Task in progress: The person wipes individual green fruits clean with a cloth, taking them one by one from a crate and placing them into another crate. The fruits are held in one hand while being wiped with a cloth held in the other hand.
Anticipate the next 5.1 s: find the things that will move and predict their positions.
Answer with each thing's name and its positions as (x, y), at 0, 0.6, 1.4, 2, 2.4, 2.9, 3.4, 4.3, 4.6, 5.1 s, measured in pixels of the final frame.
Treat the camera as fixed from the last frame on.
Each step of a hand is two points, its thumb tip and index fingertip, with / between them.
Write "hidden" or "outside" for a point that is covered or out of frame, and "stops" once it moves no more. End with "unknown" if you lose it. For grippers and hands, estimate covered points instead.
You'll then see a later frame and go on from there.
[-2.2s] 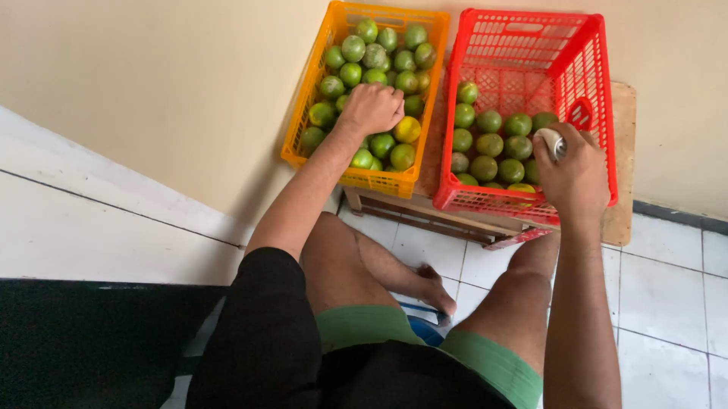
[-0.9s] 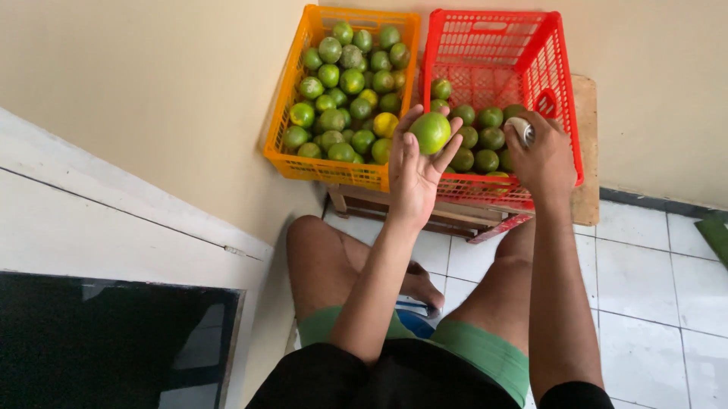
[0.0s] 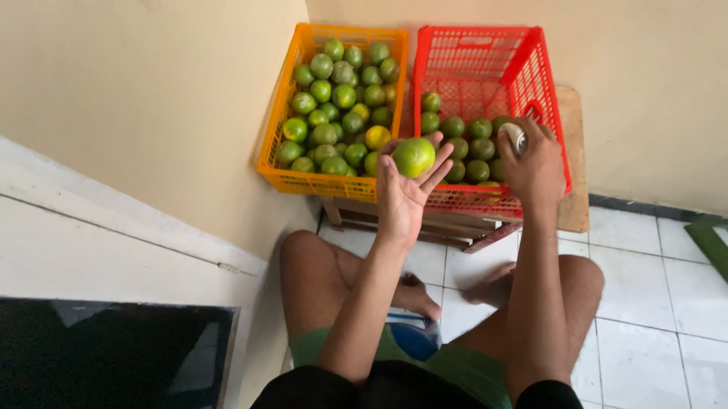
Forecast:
green citrus fruit: (413, 157) (450, 181) (455, 176) (470, 192) (464, 187) (438, 162) (450, 163) (440, 158) (490, 194) (486, 186)
white cloth with black lettering: (513, 137) (477, 187) (484, 181) (503, 190) (497, 185) (552, 195) (543, 184) (531, 168) (530, 165) (522, 172)
left hand: (381, 156)/(402, 145) (441, 186)/(449, 167) (457, 198)/(465, 157) (470, 209)/(468, 167) (461, 203)/(466, 160) (440, 183)/(430, 139) (455, 186)/(441, 138) (449, 183)/(432, 137) (493, 219)/(486, 169) (494, 207)/(481, 160)
right hand: (500, 136)/(506, 124) (450, 203)/(458, 166) (457, 199)/(460, 163) (491, 209)/(486, 169) (478, 203)/(480, 166) (547, 208)/(541, 171) (538, 186)/(526, 155) (533, 178)/(519, 143) (530, 175)/(512, 149) (528, 182)/(501, 152)

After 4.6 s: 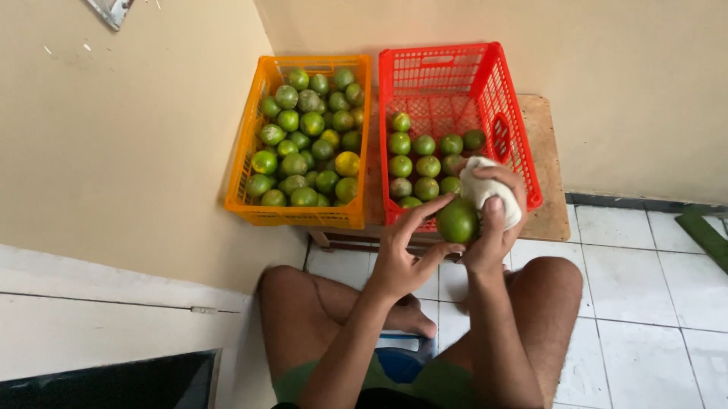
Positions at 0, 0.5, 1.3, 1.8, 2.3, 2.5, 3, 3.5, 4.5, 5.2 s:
green citrus fruit: (457, 220) (451, 213) (384, 189) (438, 208) (416, 201) (411, 203) hidden hidden hidden hidden
white cloth with black lettering: (490, 191) (482, 200) (478, 182) (452, 187) (387, 186) (379, 196) (447, 191) (472, 175) (482, 193) (481, 153)
left hand: (463, 245)/(450, 195) (462, 234)/(443, 187) (402, 212)/(366, 165) (437, 221)/(431, 190) (423, 220)/(343, 163) (414, 236)/(401, 192) (438, 213)/(477, 182) (464, 194)/(493, 164) (481, 201)/(491, 200) (462, 169)/(502, 154)
right hand: (489, 203)/(473, 174) (486, 211)/(461, 179) (502, 175)/(481, 150) (411, 229)/(424, 165) (424, 215)/(442, 163) (428, 213)/(423, 177) (439, 205)/(443, 172) (453, 185)/(488, 143) (457, 198)/(507, 137) (454, 177)/(500, 136)

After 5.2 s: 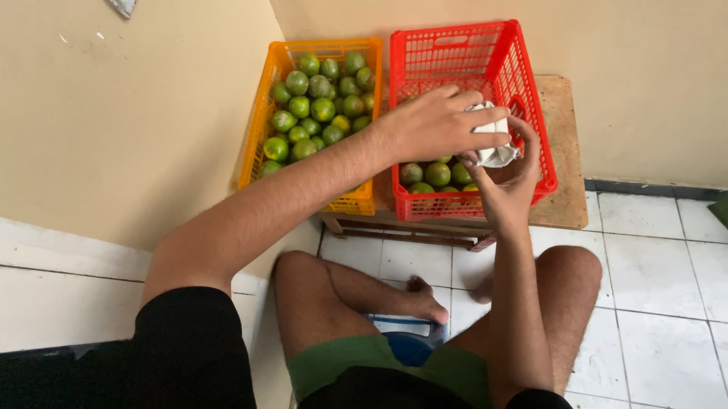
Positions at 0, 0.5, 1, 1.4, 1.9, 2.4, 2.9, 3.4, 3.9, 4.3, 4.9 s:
white cloth with black lettering: (491, 135) (490, 139) (481, 163) (481, 161) (482, 145) (461, 105) (463, 124) (425, 108) (464, 139) (484, 157) (442, 135)
left hand: (472, 152)/(514, 137) (474, 152)/(504, 143) (481, 176)/(496, 171) (474, 168)/(494, 163) (477, 197)/(508, 141) (468, 117)/(468, 94) (463, 157)/(467, 104) (422, 106)/(443, 104) (446, 136)/(466, 130) (463, 150)/(495, 133) (428, 158)/(435, 137)
right hand: (463, 160)/(511, 117) (460, 163)/(515, 117) (456, 165)/(516, 114) (458, 170)/(511, 124) (457, 169)/(511, 120) (451, 168)/(501, 119) (453, 163)/(499, 117) (450, 171)/(494, 128) (457, 171)/(497, 127) (459, 170)/(495, 128) (459, 171)/(488, 135)

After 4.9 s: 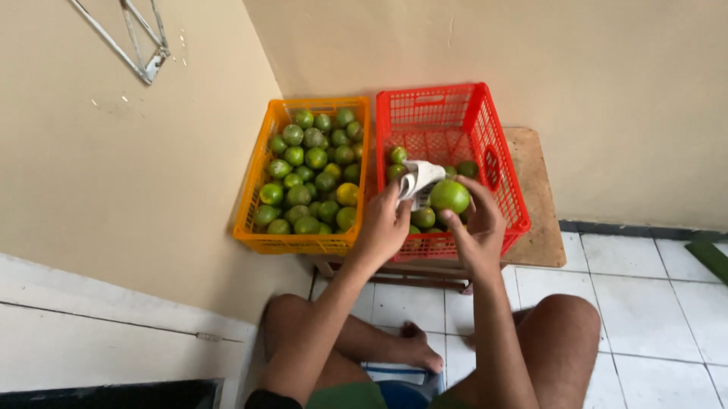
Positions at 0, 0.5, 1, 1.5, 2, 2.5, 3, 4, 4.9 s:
green citrus fruit: (449, 198) (478, 184) (469, 189) (459, 199) (448, 203) (472, 193) (472, 221) (452, 215) (455, 210)
white cloth with black lettering: (419, 180) (409, 232) (388, 124) (408, 149) (441, 174) (431, 219) (378, 180) (449, 178) (471, 194)
left hand: (408, 201)/(413, 182) (408, 255)/(398, 212) (362, 130)/(386, 104) (394, 144)/(417, 136) (413, 206)/(431, 185) (417, 229)/(432, 198) (349, 195)/(376, 166) (420, 202)/(439, 178) (454, 230)/(465, 192)
right hand: (436, 211)/(458, 178) (469, 197)/(492, 164) (466, 198)/(487, 167) (445, 214)/(499, 176) (432, 221)/(461, 183) (461, 207)/(488, 175) (453, 240)/(485, 202) (443, 231)/(461, 194) (487, 201)/(477, 183)

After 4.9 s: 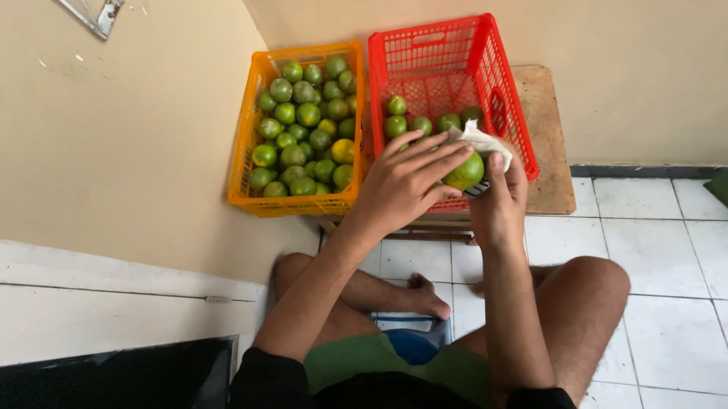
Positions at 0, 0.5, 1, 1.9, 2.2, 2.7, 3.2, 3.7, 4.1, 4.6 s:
green citrus fruit: (463, 169) (448, 161) (430, 152) (437, 151) (440, 156) (432, 171) (423, 169) (415, 170) (402, 182) (430, 206)
white cloth with black lettering: (482, 150) (485, 177) (602, 204) (478, 154) (527, 164) (461, 150) (446, 168) (438, 150) (423, 165) (463, 206)
left hand: (462, 191)/(474, 148) (451, 201)/(459, 148) (436, 178)/(423, 124) (447, 172)/(433, 120) (454, 176)/(437, 124) (443, 191)/(422, 129) (438, 187)/(415, 147) (430, 188)/(414, 149) (414, 196)/(401, 157) (445, 231)/(427, 182)
right hand: (500, 158)/(489, 138) (460, 198)/(475, 181) (576, 206)/(613, 216) (486, 178)/(484, 141) (517, 188)/(553, 164) (474, 182)/(463, 144) (474, 158)/(441, 144) (452, 169)/(442, 141) (423, 191)/(423, 157) (444, 251)/(469, 200)

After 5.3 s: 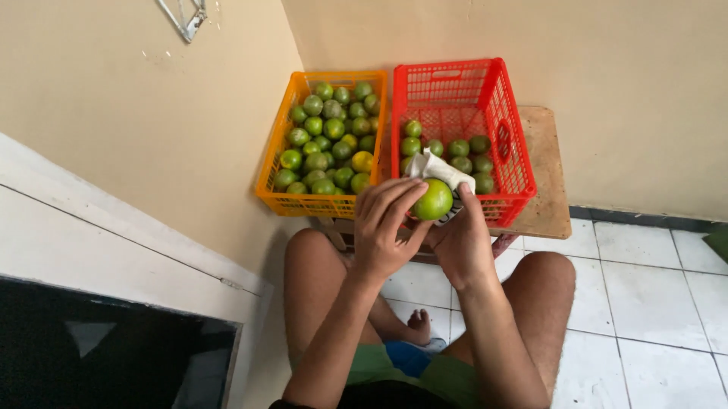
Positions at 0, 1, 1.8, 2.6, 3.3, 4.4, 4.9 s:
green citrus fruit: (431, 199) (443, 191) (435, 191) (421, 181) (433, 188) (445, 129) (444, 136)
white cloth with black lettering: (446, 178) (462, 175) (452, 172) (438, 182) (456, 173) (529, 153) (532, 153)
left hand: (440, 209)/(430, 182) (448, 207)/(440, 166) (442, 207)/(434, 173) (427, 198)/(422, 162) (447, 201)/(434, 169) (441, 137)/(445, 117) (439, 139)/(449, 125)
right hand: (471, 182)/(440, 176) (482, 212)/(470, 168) (467, 192)/(451, 167) (445, 183)/(436, 165) (434, 207)/(436, 173) (542, 165)/(536, 145) (550, 163)/(542, 145)

